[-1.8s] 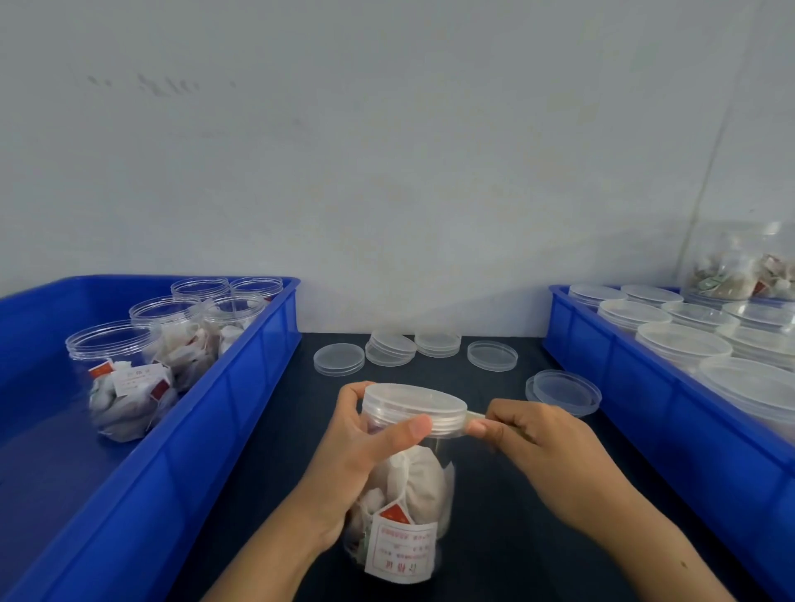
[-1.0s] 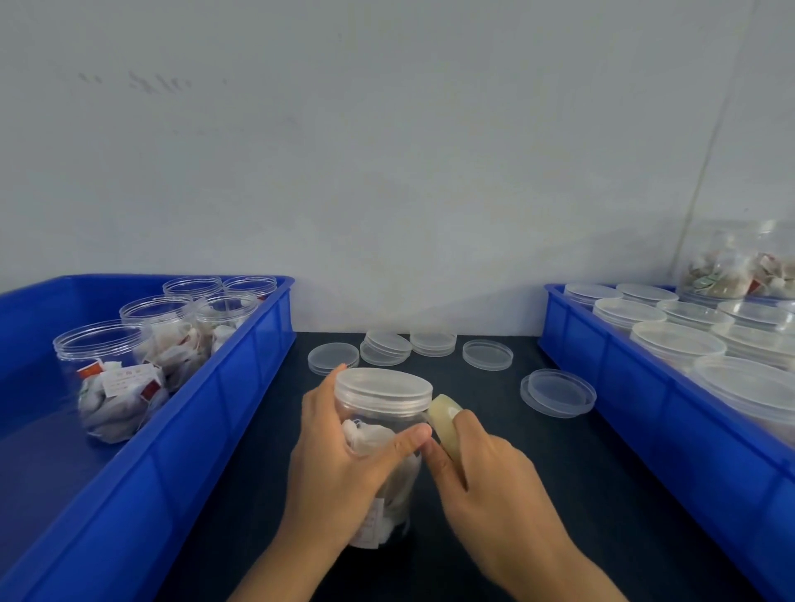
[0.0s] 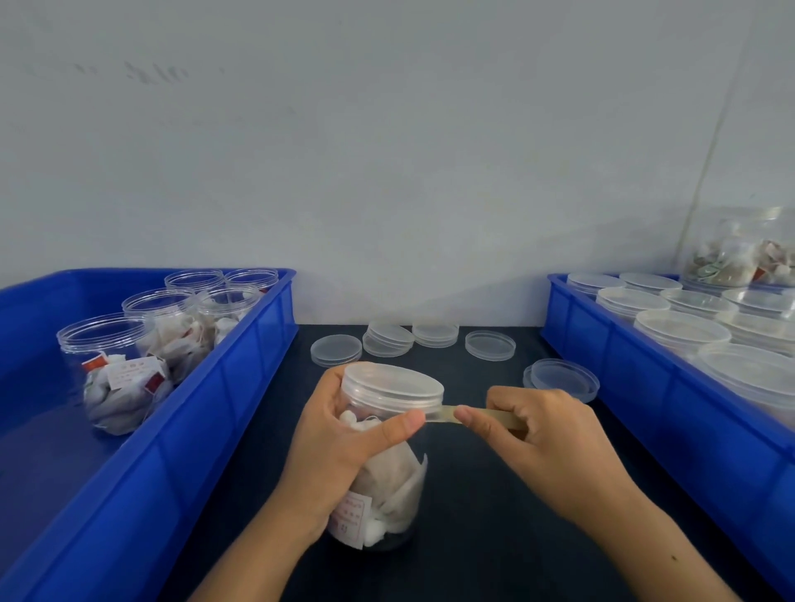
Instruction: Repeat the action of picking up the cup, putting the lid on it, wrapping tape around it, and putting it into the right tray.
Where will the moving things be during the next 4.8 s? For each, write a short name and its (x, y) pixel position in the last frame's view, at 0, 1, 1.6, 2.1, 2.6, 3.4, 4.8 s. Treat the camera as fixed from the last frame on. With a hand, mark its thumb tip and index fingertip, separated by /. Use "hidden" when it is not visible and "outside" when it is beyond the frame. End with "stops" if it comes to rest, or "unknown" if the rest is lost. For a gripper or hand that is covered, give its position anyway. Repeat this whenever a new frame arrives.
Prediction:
lidded clear jar of tea bags: (381, 457) (378, 449) (358, 450) (365, 455) (374, 443) (371, 439) (378, 416)
roll of clear tape: (497, 420) (482, 434) (446, 417) (453, 404) (454, 414) (447, 427) (451, 421)
left hand: (420, 432)/(385, 372) (397, 405)/(392, 365) (390, 416)/(363, 368) (396, 432)/(360, 361) (404, 423)/(367, 342) (433, 429)/(373, 352) (454, 463)/(380, 354)
right hand: (464, 412)/(496, 436) (449, 409)/(467, 447) (429, 418)/(461, 448) (434, 396)/(458, 431) (431, 406)/(463, 454) (419, 415)/(428, 450) (431, 424)/(443, 462)

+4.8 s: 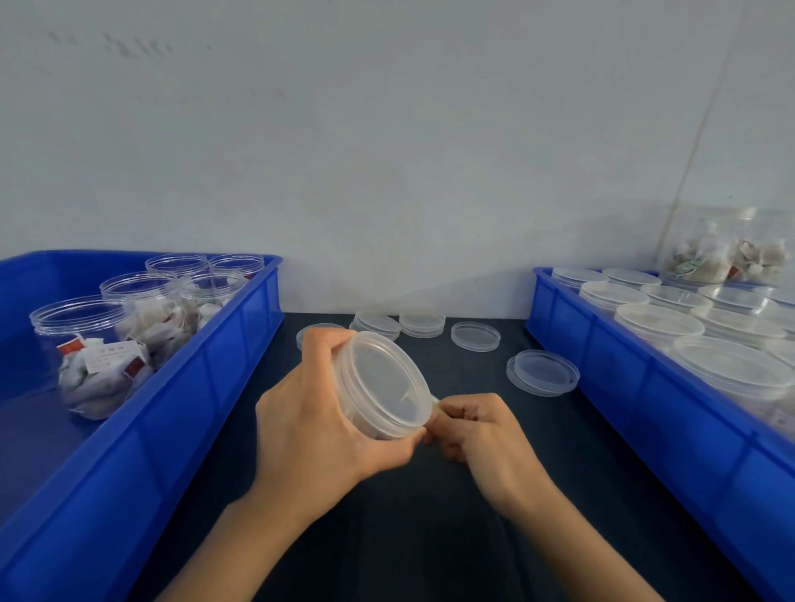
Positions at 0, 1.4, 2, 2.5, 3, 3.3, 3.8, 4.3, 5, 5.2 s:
lidded clear jar of tea bags: (363, 400) (349, 394) (351, 397) (373, 393) (377, 392) (379, 392) (390, 400) (390, 399) (332, 372) (339, 375)
roll of clear tape: (435, 407) (414, 412) (413, 404) (440, 392) (446, 382) (446, 390) (456, 390) (456, 391) (423, 397) (420, 405)
left hand: (437, 446)/(366, 339) (418, 429)/(349, 323) (421, 432)/(352, 326) (432, 422)/(361, 323) (438, 434)/(369, 320) (444, 436)/(375, 324) (457, 455)/(392, 331) (457, 456)/(389, 329) (400, 412)/(326, 306) (406, 420)/(333, 312)
right hand: (415, 409)/(426, 447) (411, 416)/(426, 442) (412, 408)/(428, 435) (439, 391)/(446, 423) (438, 385)/(451, 416) (436, 386)/(450, 419) (443, 383)/(457, 414) (445, 380)/(456, 410) (404, 440)/(424, 431) (405, 404)/(432, 436)

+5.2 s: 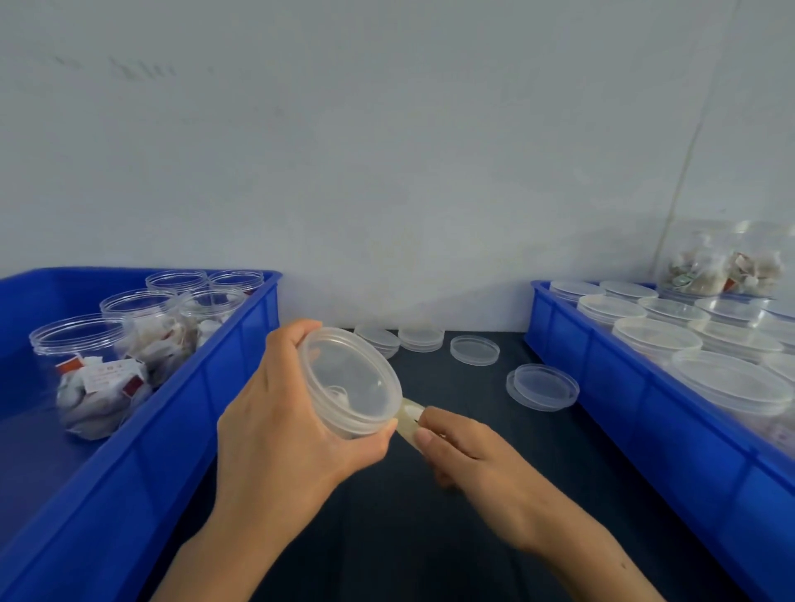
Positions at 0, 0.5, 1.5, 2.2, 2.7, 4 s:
lidded clear jar of tea bags: (338, 396) (368, 421) (385, 416) (377, 438) (385, 444) outside
roll of clear tape: (419, 426) (467, 413) (440, 389) (434, 451) stops
left hand: (405, 441)/(332, 332) (438, 470)/(370, 351) (452, 463)/(377, 350) (438, 441)/(360, 353) (442, 451)/(364, 358) outside
right hand: (404, 424)/(431, 455) (422, 422)/(423, 433) (439, 395)/(440, 423) (424, 387)/(383, 364) (417, 392)/(386, 361) outside

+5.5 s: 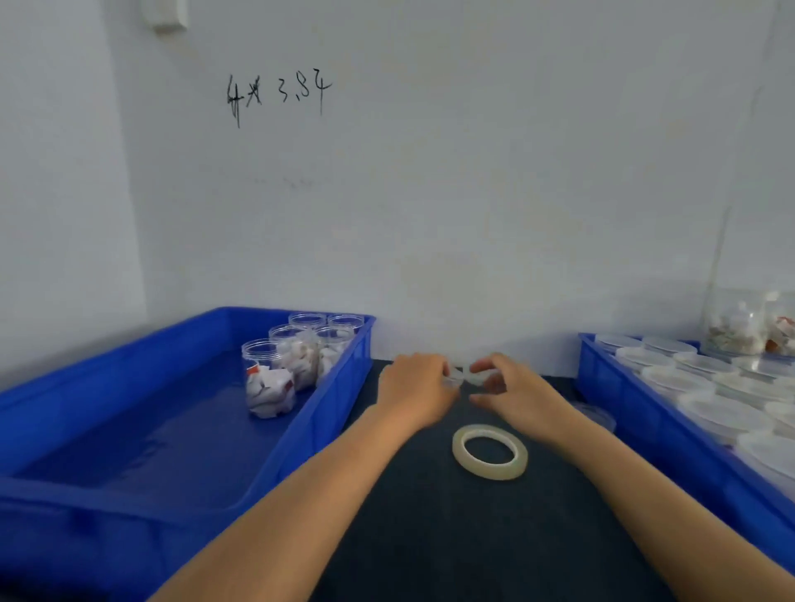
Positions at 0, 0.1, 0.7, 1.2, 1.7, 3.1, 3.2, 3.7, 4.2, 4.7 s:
clear jar of red-tagged tea bags: (268, 379) (268, 379) (268, 378) (296, 317) (437, 390) (433, 405) (432, 406) (449, 413) (450, 430) (447, 429)
clear round plastic lid: (595, 416) (595, 416) (595, 416) (595, 416) (595, 416) (560, 411) (551, 404) (520, 406) (501, 414) (487, 411)
left hand: (455, 378)/(448, 372) (400, 371)/(392, 365) (264, 370)/(260, 356) (297, 312)/(292, 312) (416, 378)/(396, 319) (452, 443)/(417, 386) (451, 445)/(410, 397) (468, 446)/(429, 389) (457, 440)/(435, 411) (434, 409)/(454, 420)
right hand: (467, 399)/(468, 372) (422, 390)/(422, 371) (306, 368)/(301, 351) (286, 329)/(301, 297) (416, 377)/(452, 346) (556, 409)/(561, 411) (549, 400)/(556, 404) (525, 396)/(510, 392) (480, 394)/(500, 365) (476, 406)/(478, 367)

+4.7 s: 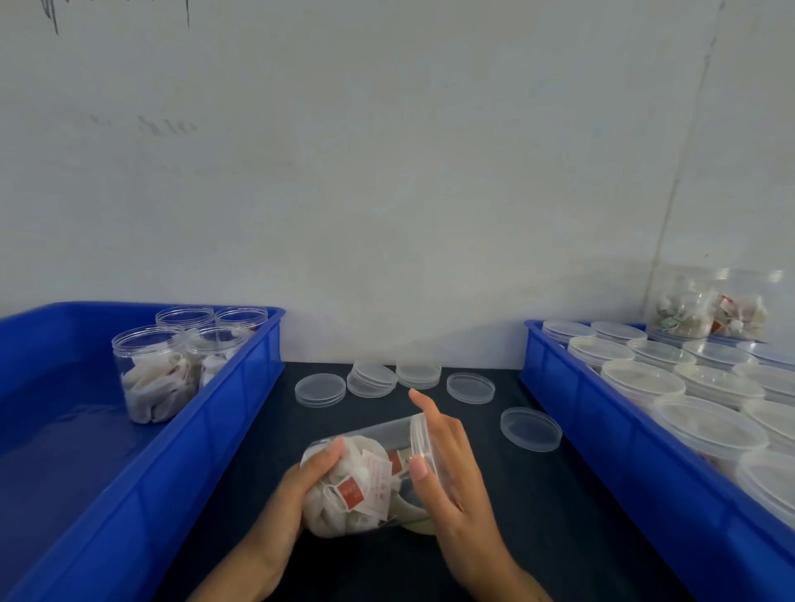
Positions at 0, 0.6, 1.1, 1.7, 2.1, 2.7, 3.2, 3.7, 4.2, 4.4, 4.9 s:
roll of clear tape: (422, 499) (422, 499) (422, 499) (422, 499) (422, 499) (422, 499) (422, 499) (427, 482) (420, 464) (420, 475) (422, 480)
clear jar of red-tagged tea bags: (368, 478) (346, 482) (372, 471) (382, 468) (375, 470) (365, 467) (382, 467) (341, 458) (340, 444) stops
clear round plastic lid: (424, 457) (399, 467) (432, 451) (444, 463) (438, 463) (429, 443) (417, 443) (338, 410) stops
left hand: (347, 453)/(378, 462) (325, 433)/(360, 460) (380, 480)/(367, 442) (395, 486)/(351, 415) (382, 471)/(346, 419) (360, 474)/(359, 434) (404, 543)/(377, 421) (369, 492)/(321, 416) (411, 509)/(409, 479) (409, 501)/(397, 477) (406, 502)/(399, 476)
right hand: (406, 454)/(411, 388) (365, 484)/(370, 401) (421, 419)/(410, 390) (423, 413)/(414, 399) (428, 424)/(413, 399) (420, 430)/(404, 402) (387, 452)/(406, 391) (396, 502)/(411, 502) (412, 501)/(400, 458) (396, 518)/(391, 468) (395, 526)/(394, 477)

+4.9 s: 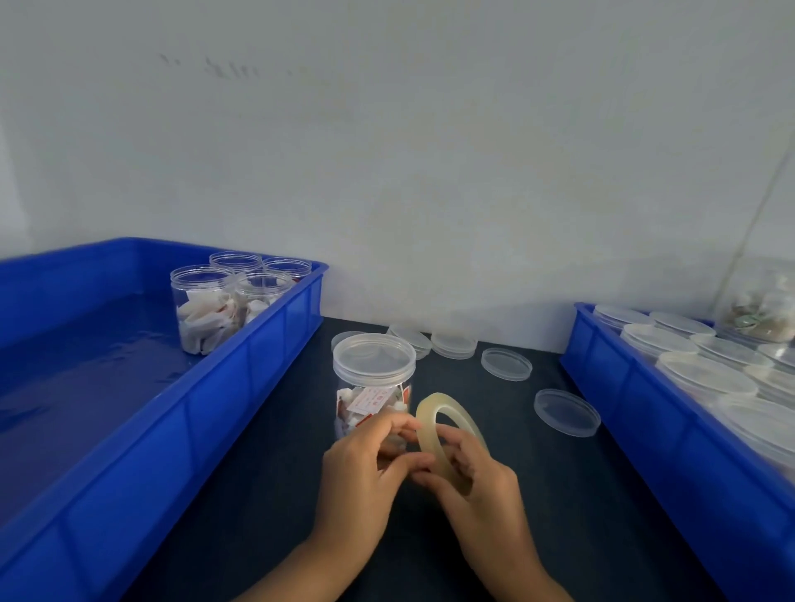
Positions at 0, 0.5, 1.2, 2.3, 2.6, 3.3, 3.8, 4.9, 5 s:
roll of clear tape: (451, 439) (454, 443) (456, 443) (450, 447) (448, 449) (451, 444) (440, 438) (494, 426) (492, 427)
clear jar of red-tagged tea bags: (373, 393) (373, 393) (373, 393) (373, 393) (373, 393) (373, 393) (373, 393) (408, 429) (409, 429)
clear round plastic lid: (374, 356) (374, 356) (374, 356) (374, 356) (374, 356) (374, 356) (374, 356) (426, 371) (427, 372)
left hand: (433, 458)/(429, 432) (428, 453)/(428, 447) (435, 452)/(431, 432) (428, 456)/(426, 431) (420, 457)/(419, 447) (415, 436)/(417, 439) (420, 441)/(411, 440) (446, 449)/(386, 330) (446, 450)/(388, 330)
right hand: (418, 479)/(422, 433) (412, 478)/(422, 433) (411, 482)/(426, 438) (411, 488)/(417, 441) (408, 491)/(415, 443) (411, 475)/(428, 439) (434, 447)/(414, 434) (467, 411)/(472, 446) (466, 416)/(471, 446)

